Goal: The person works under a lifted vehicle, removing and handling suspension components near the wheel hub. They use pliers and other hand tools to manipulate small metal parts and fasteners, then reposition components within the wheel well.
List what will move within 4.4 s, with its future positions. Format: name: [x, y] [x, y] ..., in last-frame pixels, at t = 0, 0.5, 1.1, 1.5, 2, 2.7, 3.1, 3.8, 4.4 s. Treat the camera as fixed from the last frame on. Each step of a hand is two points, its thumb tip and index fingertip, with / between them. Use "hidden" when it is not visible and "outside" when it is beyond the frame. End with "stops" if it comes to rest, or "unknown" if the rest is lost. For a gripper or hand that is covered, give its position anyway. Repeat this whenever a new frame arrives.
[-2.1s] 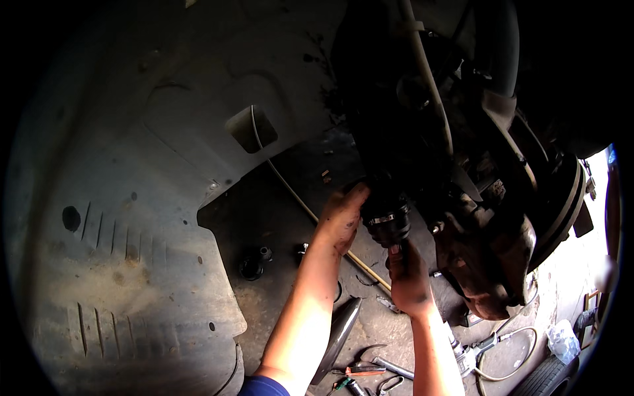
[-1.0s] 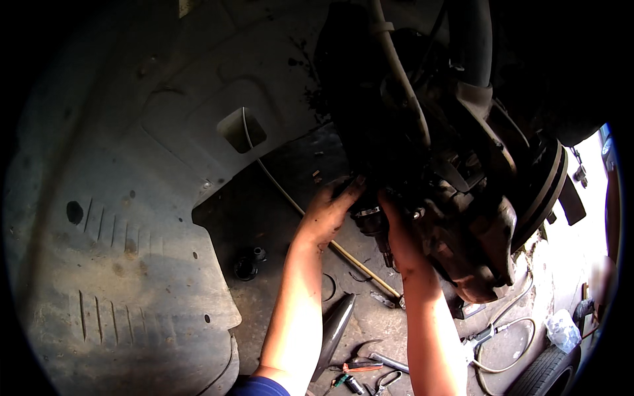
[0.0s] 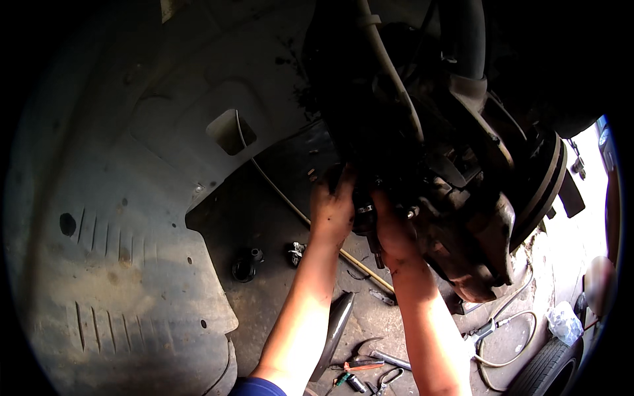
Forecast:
black CV axle joint: [366, 217] [365, 217] [368, 212] [370, 207] hidden hidden hidden hidden [378, 230]
metal band clamp ring: hidden hidden hidden hidden hidden [307, 303] [324, 320] [296, 319] [308, 338]
left hand: [354, 166]/[351, 165] [359, 172]/[363, 178] [353, 163]/[359, 171] [353, 161]/[352, 167] [324, 210]/[317, 198] [304, 305]/[304, 304] [311, 323]/[307, 323] [283, 321]/[280, 312] [333, 364]/[293, 317]
right hand: [372, 187]/[374, 177] [372, 185]/[375, 175] [366, 212]/[367, 203] [368, 242]/[371, 226] [363, 276]/[352, 278] [312, 316]/[310, 323] [336, 327]/[331, 323] [319, 329]/[311, 294] [336, 342]/[320, 309]

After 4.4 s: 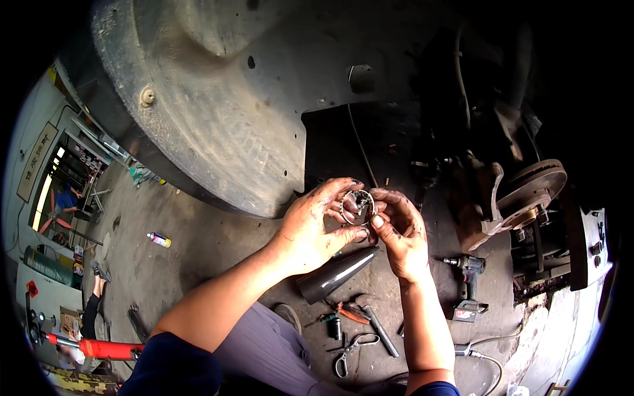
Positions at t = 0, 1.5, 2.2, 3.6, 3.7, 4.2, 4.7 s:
metal band clamp ring: [358, 207] [368, 210] [372, 208] [366, 214] [367, 214] [368, 219] [370, 220]
left hand: [362, 238]/[358, 184] [367, 212]/[365, 201] [368, 209]/[364, 205] [350, 201]/[363, 205] [351, 200]/[364, 207] [356, 212]/[359, 223] [355, 210]/[352, 231]
right hand: [373, 218]/[374, 194] [376, 222]/[375, 218] [375, 220]/[375, 219] [373, 226]/[377, 221] stops

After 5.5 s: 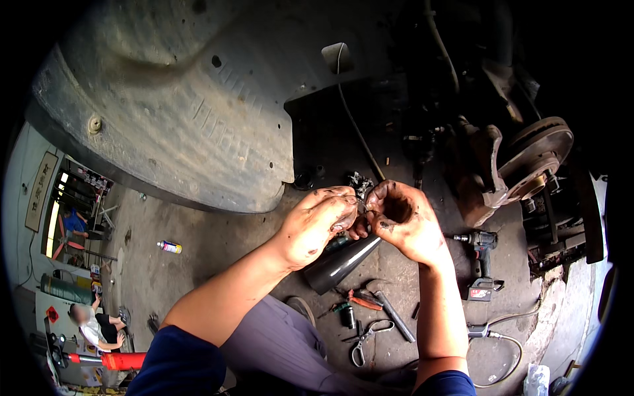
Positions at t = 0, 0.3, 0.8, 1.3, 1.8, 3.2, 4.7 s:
metal band clamp ring: [361, 205] [362, 211] [355, 213] [341, 220] [349, 217] [360, 179] [358, 195]
left hand: [343, 195]/[351, 211] [352, 206]/[355, 212] [340, 198]/[348, 216] [328, 204]/[320, 221] [334, 193]/[331, 215] [365, 187]/[364, 184] [343, 182]/[353, 183]
right hand: [370, 220]/[373, 207] [369, 231]/[373, 218] [359, 229]/[358, 215] [345, 239]/[346, 223] [353, 229]/[358, 221] [448, 192]/[449, 183] [379, 251]/[383, 241]

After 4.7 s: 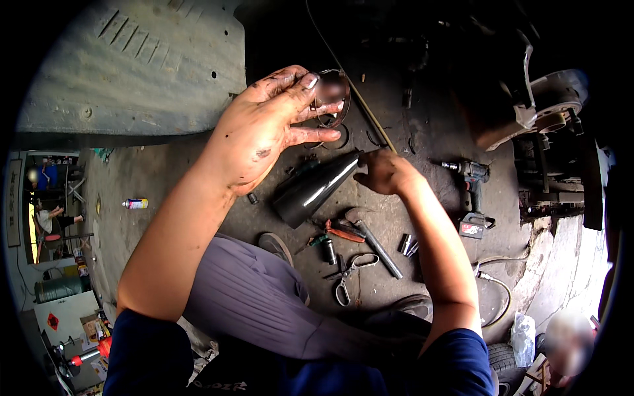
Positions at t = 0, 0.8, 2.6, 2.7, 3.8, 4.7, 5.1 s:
black CV axle joint: [412, 54] [412, 54] [413, 30] [410, 29] [408, 31] [399, 34] [399, 34]
left hand: [308, 80]/[321, 83] [299, 73]/[321, 82] outside outside outside [375, 30]/[398, 22] [407, 33]/[426, 37]
right hand: [358, 175]/[362, 163] [335, 194]/[334, 185] [414, 46]/[402, 61] [415, 47]/[402, 61] [407, 47]/[394, 60] [419, 26]/[422, 17] [434, 33]/[430, 28]

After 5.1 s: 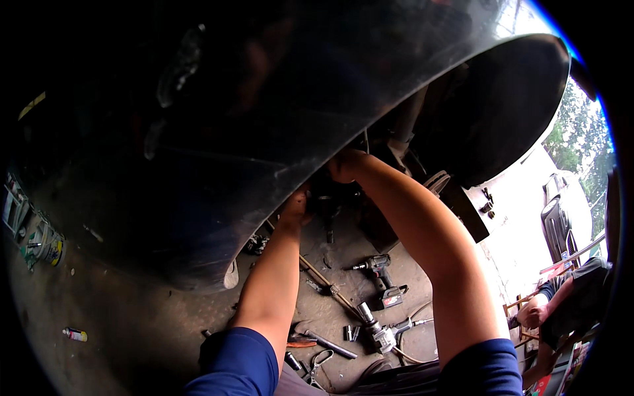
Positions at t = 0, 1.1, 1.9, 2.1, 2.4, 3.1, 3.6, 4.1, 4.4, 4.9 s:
left hand: [308, 175]/[321, 173] [321, 160]/[323, 150] [309, 155]/[309, 148] [329, 158]/[327, 147] [313, 154]/[310, 145] [312, 153]/[311, 148] [313, 154]/[313, 152] [321, 168]/[321, 168] [307, 175]/[308, 177] [319, 172]/[320, 177]
right hand: [328, 170]/[323, 165] [323, 143]/[316, 136] [313, 139]/[307, 129] [333, 139]/[327, 128] [311, 139]/[304, 124] [321, 136]/[316, 129] [323, 136]/[318, 129] [326, 136]/[323, 132] [319, 136]/[318, 134] [317, 134]/[318, 134]

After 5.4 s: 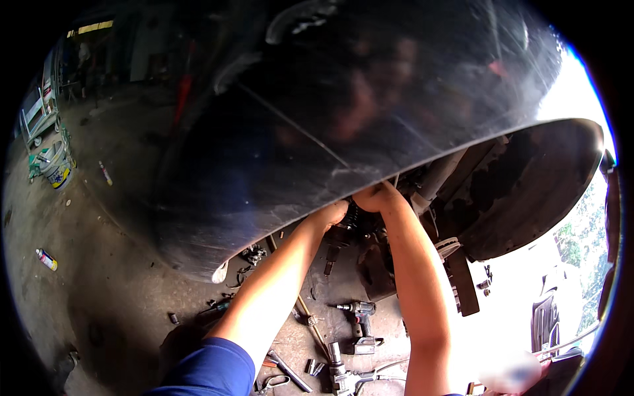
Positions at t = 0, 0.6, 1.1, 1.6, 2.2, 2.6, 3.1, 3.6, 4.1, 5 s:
left hand: [347, 198]/[343, 206] [339, 195]/[337, 197] [362, 203]/[359, 199] [351, 200]/[354, 203] [330, 199]/[335, 203] [339, 198]/[347, 198] [339, 193]/[348, 194] [343, 205]/[345, 205] [365, 175]/[378, 184] [329, 248]/[326, 259]
right hand: [352, 184]/[351, 181] [341, 186]/[342, 186] [365, 192]/[359, 191] [357, 196]/[352, 191] [351, 186]/[352, 188] [368, 173]/[364, 172] [358, 188]/[359, 184] [367, 188]/[365, 173] [425, 191]/[416, 197] [345, 250]/[351, 252]

